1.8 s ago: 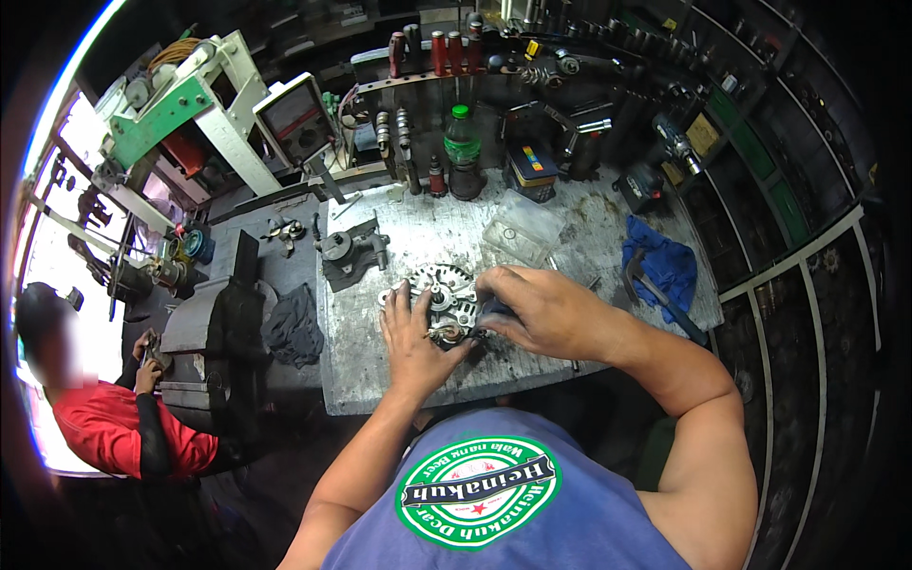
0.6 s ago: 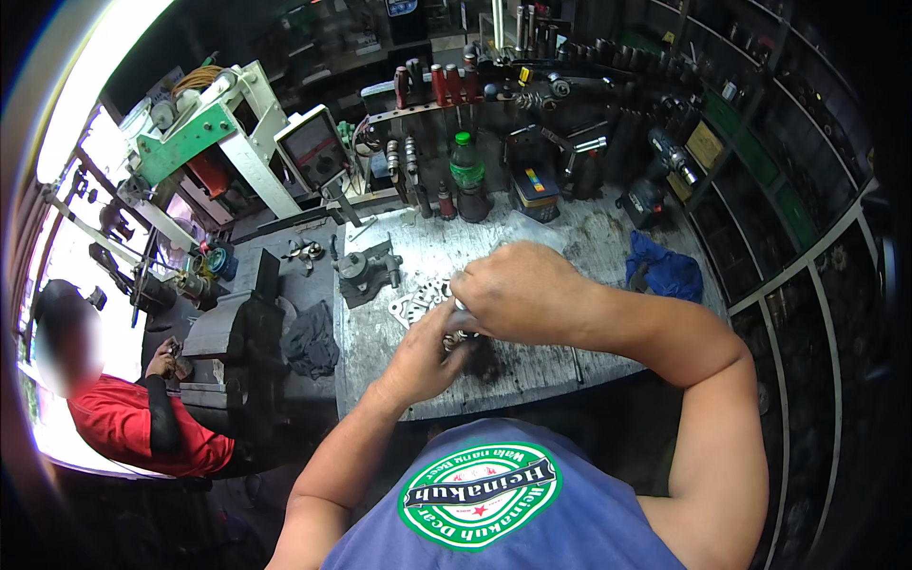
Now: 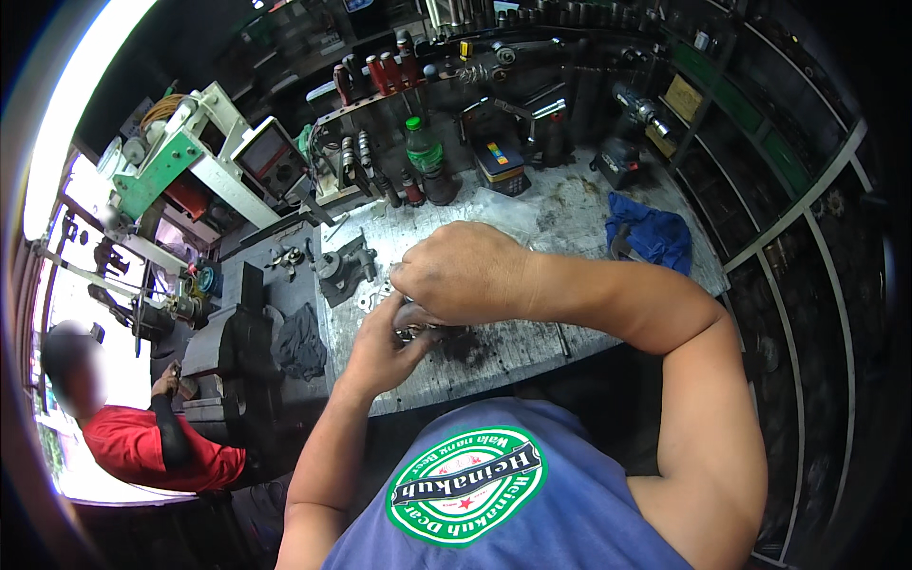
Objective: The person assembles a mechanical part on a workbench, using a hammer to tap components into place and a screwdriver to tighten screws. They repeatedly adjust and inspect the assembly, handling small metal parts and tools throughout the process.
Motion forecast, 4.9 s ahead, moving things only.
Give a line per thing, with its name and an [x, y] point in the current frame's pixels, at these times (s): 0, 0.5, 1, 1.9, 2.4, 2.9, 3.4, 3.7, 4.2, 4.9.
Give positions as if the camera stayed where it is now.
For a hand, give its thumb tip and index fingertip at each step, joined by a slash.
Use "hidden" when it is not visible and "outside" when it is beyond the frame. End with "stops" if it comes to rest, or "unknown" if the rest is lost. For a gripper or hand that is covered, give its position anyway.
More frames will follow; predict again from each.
silver alternator: [403, 313] [415, 307] [411, 313] [421, 309] [419, 305] [421, 305] [424, 309] [424, 309] [423, 306] [421, 301]
blue-handled screwdriver: [408, 306] [534, 226] [537, 283] stops
claw hammer with blue grip: [624, 248] [624, 248] [658, 269] [656, 287] [473, 446] [358, 389] [345, 380] stops
left hand: [432, 331]/[424, 316] [411, 333]/[376, 292] [384, 335]/[352, 273] [386, 337]/[421, 267] [382, 332]/[413, 250] [384, 330]/[421, 248] [392, 335]/[428, 248] [388, 334]/[428, 248] [389, 332]/[427, 244] [386, 323]/[427, 242]
right hand: [416, 334]/[419, 293] [542, 255]/[547, 235] [617, 281]/[627, 259] [647, 283]/[658, 282] [446, 429]/[458, 420] [337, 379]/[348, 373] [332, 342]/[334, 342] [330, 351]/[335, 350] [334, 345]/[337, 334] [335, 345]/[338, 340]

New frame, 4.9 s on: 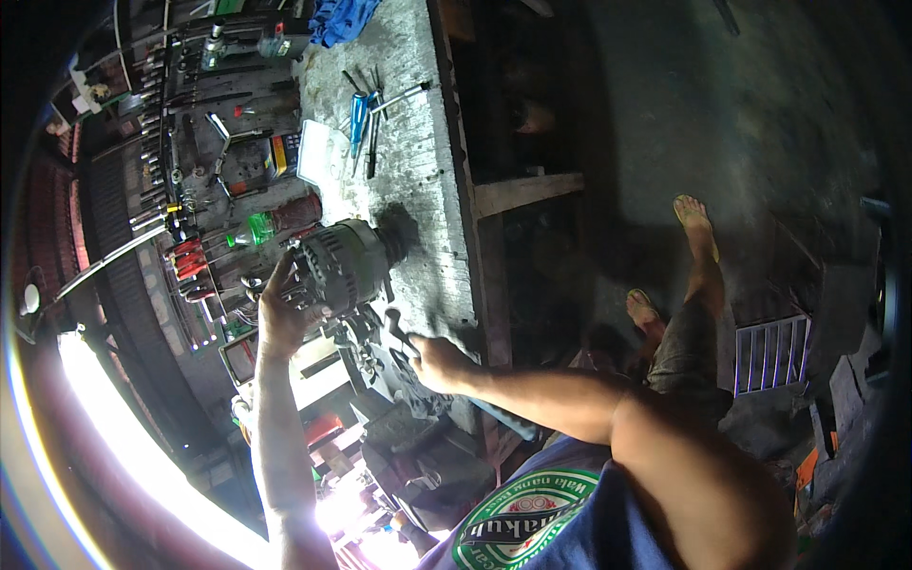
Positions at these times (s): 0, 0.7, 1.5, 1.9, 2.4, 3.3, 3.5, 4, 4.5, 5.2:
silver alternator: [342, 265] [342, 264] [348, 269] [349, 254] [343, 265] [347, 262] [346, 264] [347, 264] [348, 267] [314, 290]
blue-handled screwdriver: [358, 124] [358, 124] [358, 124] [358, 124] [358, 124] [353, 124] [250, 146] [212, 331] [232, 350] [228, 364]
claw hammer with blue grip: [435, 365] [447, 375] [521, 335] [683, 197] [237, 110] [227, 105] stops
left hand: [332, 315]/[291, 249] [327, 321]/[292, 252] [346, 319]/[307, 255] [377, 271]/[323, 243] [384, 264]/[336, 246] [387, 248]/[332, 237] [387, 258]/[326, 257] [390, 268]/[374, 283] [380, 266]/[375, 273] [324, 287]/[309, 293]
right hand: [413, 358]/[414, 353] [430, 372]/[433, 371] [525, 345]/[521, 329] [709, 202]/[709, 176] [468, 44]/[446, 17] [386, 100]/[368, 104] [298, 123]/[280, 128] [265, 292]/[240, 306] [277, 298]/[271, 324] [262, 318]/[257, 332]

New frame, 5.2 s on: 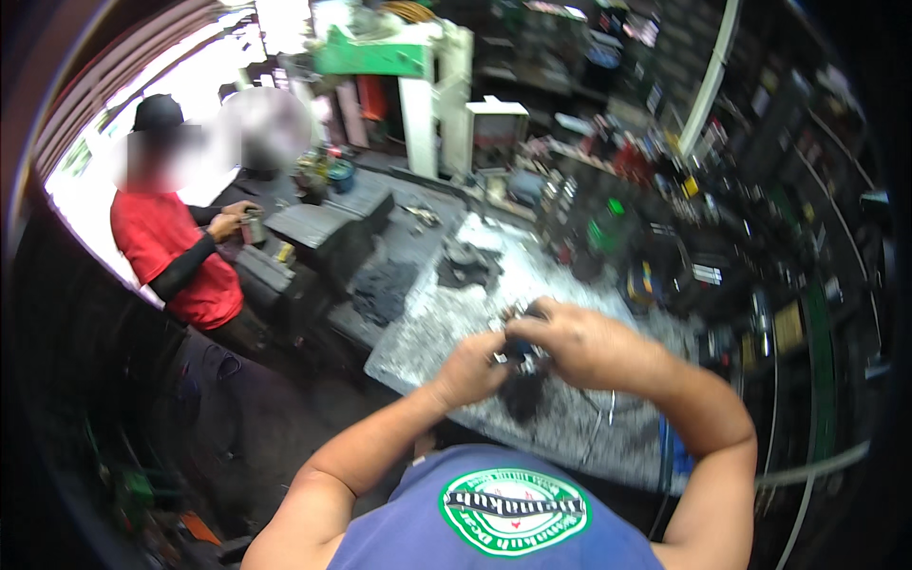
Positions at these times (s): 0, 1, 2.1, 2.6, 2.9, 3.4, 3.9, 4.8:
left hand: [518, 367]/[522, 340] [512, 370]/[514, 356] [528, 367]/[535, 333] [528, 366]/[536, 332] [526, 366]/[534, 332] [526, 372]/[534, 341] [530, 368]/[533, 345] [519, 378]/[524, 317]
right hand: [530, 360]/[524, 329] [509, 365]/[519, 343] [530, 367]/[541, 340] [530, 361]/[544, 337] [523, 365]/[540, 341] [522, 367]/[545, 343] [525, 351]/[553, 336] [515, 365]/[522, 341]

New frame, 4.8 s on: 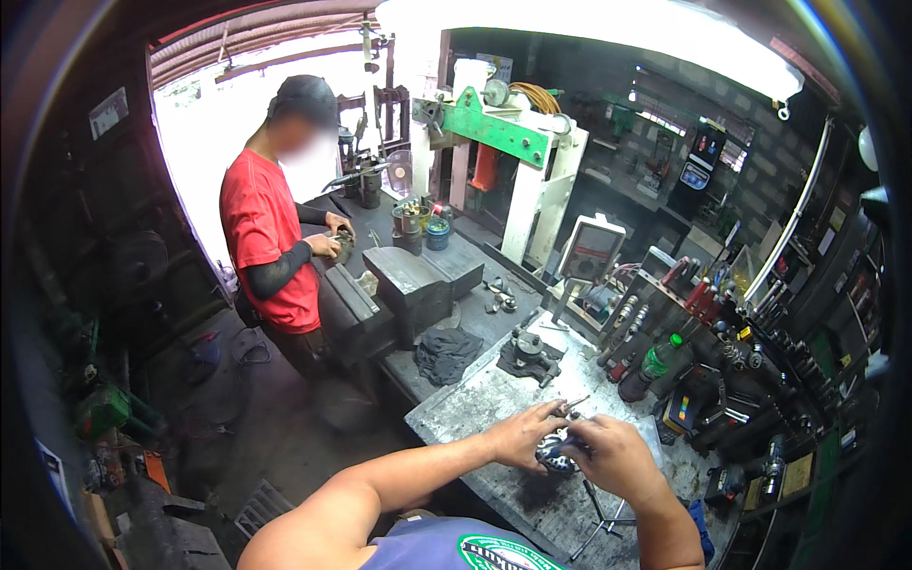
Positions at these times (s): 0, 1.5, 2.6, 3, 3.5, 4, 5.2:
blue-handled screwdriver: [573, 445] [589, 450] [583, 459] [572, 463] [585, 461] [588, 466] [560, 467]
left hand: [546, 468]/[569, 417] [548, 475]/[564, 425] [536, 472]/[557, 428] [536, 468]/[559, 427] [540, 471]/[559, 430] [543, 469]/[561, 429] [524, 458]/[549, 431]
right hand: [556, 455]/[568, 436] [584, 462]/[559, 446] [567, 461]/[560, 448] [562, 473]/[550, 465] [569, 469]/[560, 457] [560, 466]/[555, 454] [546, 486]/[554, 479]

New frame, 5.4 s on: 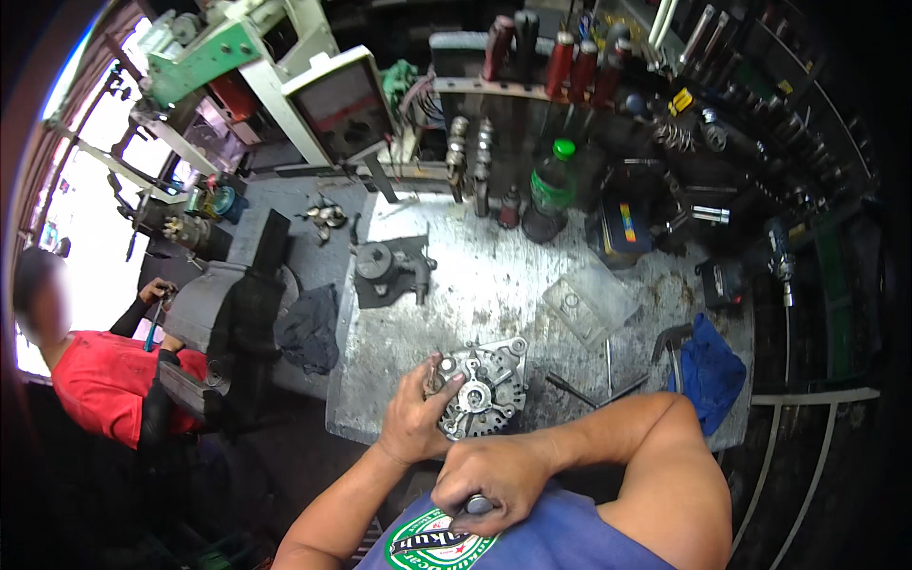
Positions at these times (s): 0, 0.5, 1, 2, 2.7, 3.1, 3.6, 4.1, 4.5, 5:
silver alternator: [480, 390] [474, 398] [470, 394] [472, 398] [478, 384] [471, 380] [469, 380] [474, 403] [477, 412] [473, 404]
blue-handled screwdriver: [477, 502] [475, 520] [474, 511] [482, 509] [585, 436] [542, 434] [523, 411] [508, 460] [485, 457] [490, 452]
left hand: [467, 430]/[460, 375] [476, 445]/[452, 384] [469, 431]/[449, 380] [473, 441]/[452, 386] [456, 435]/[458, 379] [487, 420]/[472, 383] [491, 415]/[466, 374] [499, 429]/[497, 415] [501, 435]/[501, 415] [495, 429]/[495, 402]
right hand: [453, 527]/[469, 512] [441, 525]/[466, 512] [440, 521]/[465, 509] [448, 511]/[463, 509] [570, 426]/[561, 432] [507, 438]/[499, 437] [486, 420]/[479, 412] [504, 473]/[498, 432] [493, 469]/[506, 438] [504, 466]/[510, 437]

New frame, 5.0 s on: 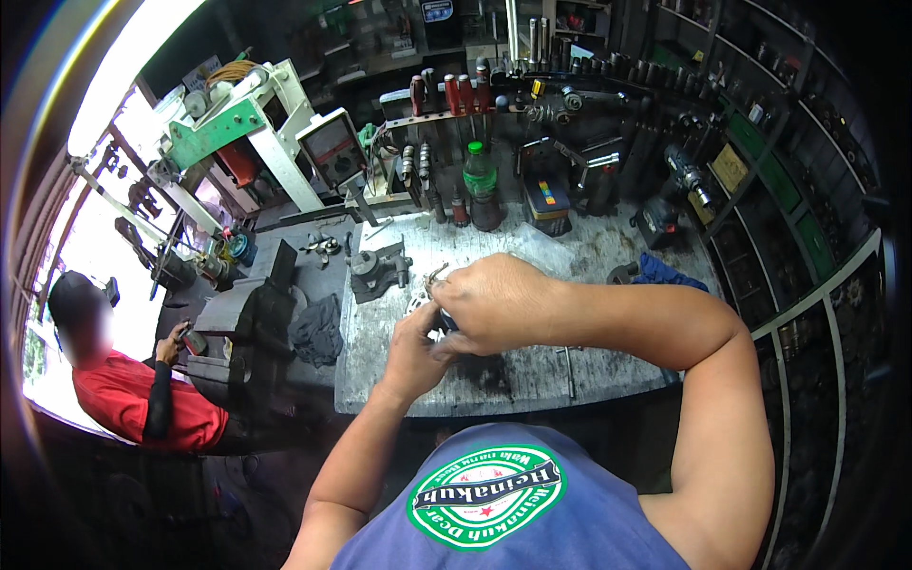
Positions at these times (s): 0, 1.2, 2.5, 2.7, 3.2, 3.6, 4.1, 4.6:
silver alternator: [439, 316] [437, 323] [443, 327] [439, 324] [441, 320] [458, 316] stops
blue-handled screwdriver: [446, 322] [473, 311] [477, 316] [471, 314] [473, 317] [468, 327] [481, 317] [469, 326]
left hand: [460, 337]/[455, 313] [481, 326]/[473, 291] [489, 335]/[482, 292] [485, 328]/[474, 284] [488, 334]/[480, 295] [477, 347]/[439, 278] [478, 348]/[444, 290] [477, 348]/[443, 292]
right hand: [458, 329]/[460, 312] [481, 330]/[479, 297] [490, 331]/[484, 307] [481, 333]/[477, 304] [470, 339]/[479, 304] [468, 341]/[478, 311] [485, 327]/[480, 306] [475, 350]/[477, 318]

